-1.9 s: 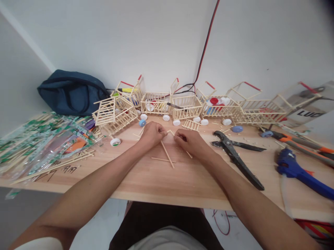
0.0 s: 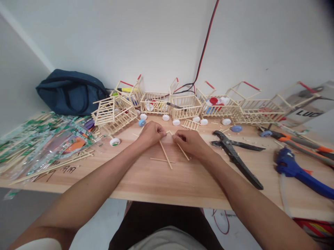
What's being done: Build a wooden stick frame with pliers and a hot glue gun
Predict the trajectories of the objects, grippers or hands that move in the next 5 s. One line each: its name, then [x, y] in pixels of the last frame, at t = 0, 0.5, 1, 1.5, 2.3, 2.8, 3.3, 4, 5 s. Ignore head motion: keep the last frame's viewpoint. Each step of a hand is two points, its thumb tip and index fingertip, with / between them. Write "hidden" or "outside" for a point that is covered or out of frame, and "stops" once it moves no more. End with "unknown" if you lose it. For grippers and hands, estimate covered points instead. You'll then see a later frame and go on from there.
U-shaped wooden stick frame: [172, 146] [166, 142] [157, 142] [163, 146] [170, 153] [170, 153] [170, 153] [172, 155] [174, 157]
thin wooden stick: [163, 160] [163, 160] [163, 162] [188, 143] hidden hidden hidden [218, 123] hidden
left hand: [166, 134]/[164, 137] [164, 130]/[161, 132] [159, 130]/[157, 131] unknown
right hand: [175, 137]/[179, 144] [176, 138]/[177, 142] [165, 165]/[168, 159] [193, 142]/[195, 144] [205, 145]/[204, 147] [202, 150]/[202, 155] [200, 146]/[199, 150] [219, 122]/[216, 124] [181, 146]/[185, 151]

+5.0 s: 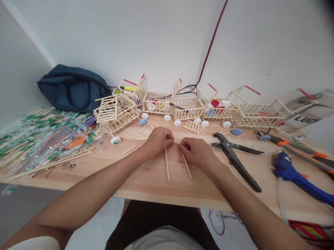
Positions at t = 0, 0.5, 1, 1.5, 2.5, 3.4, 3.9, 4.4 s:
U-shaped wooden stick frame: [175, 157] [176, 157] [177, 154] [179, 152] [177, 154] stops
short wooden crosspiece stick: hidden hidden hidden [157, 129] [159, 127] [167, 122] [174, 127] [176, 128]
blue hot glue gun: [292, 174] [292, 174] [292, 174] [292, 174] [292, 174] [292, 174] [295, 172] [276, 163]
left hand: [171, 141]/[173, 143] [171, 141]/[173, 143] [168, 130]/[171, 134] [156, 129]/[159, 129] [162, 127]/[163, 127] [173, 122]/[174, 121] [179, 129]/[177, 131] [179, 130]/[178, 129]
right hand: [182, 147]/[185, 152] [182, 147]/[186, 152] [183, 144]/[186, 150] [186, 142]/[188, 148] [185, 143]/[188, 152] [278, 164]/[286, 165] [289, 179]/[294, 172] unknown

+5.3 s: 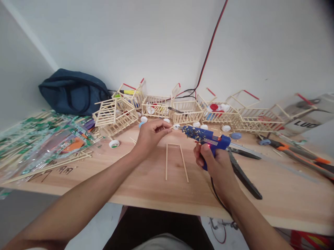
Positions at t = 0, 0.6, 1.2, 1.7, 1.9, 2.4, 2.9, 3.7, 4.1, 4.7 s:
blue hot glue gun: [210, 140] [209, 140] [209, 140] [209, 141] [209, 141] [210, 141] [210, 141] [212, 139] [209, 141] [220, 138]
right hand: [200, 145]/[197, 156] [199, 144]/[200, 156] [198, 146]/[203, 160] [199, 145]/[204, 160] [200, 145]/[204, 161] [201, 145]/[204, 161] [199, 147]/[204, 162] [204, 143]/[202, 156] [201, 145]/[197, 157] [207, 144]/[208, 141]

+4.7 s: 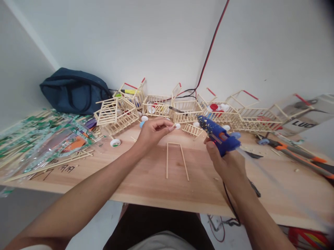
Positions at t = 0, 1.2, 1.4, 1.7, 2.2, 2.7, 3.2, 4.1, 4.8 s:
U-shaped wooden stick frame: [176, 158] [176, 158] [176, 158] [176, 158] [176, 158] [176, 157] [170, 155] [174, 150] [175, 150]
short wooden crosspiece stick: [173, 126] [176, 129] [178, 129] [177, 126] [179, 128] [185, 133] [185, 134] [178, 138] [178, 138]
blue hot glue gun: [220, 137] [283, 171] stops
left hand: [176, 128]/[175, 129] [179, 133]/[175, 130] [180, 133]/[176, 129] [178, 130]/[175, 126] [179, 131]/[175, 129] [167, 149]/[163, 150] [166, 144]/[165, 147] [176, 140]/[170, 139] [177, 140]/[171, 141]
right hand: [207, 143]/[208, 140] [286, 180]/[285, 165] [264, 147]/[258, 139] [183, 131]/[186, 130] [181, 134]/[182, 133] [187, 138]/[188, 140] [189, 138]/[189, 140] [184, 139]/[184, 142] [183, 140]/[183, 142]

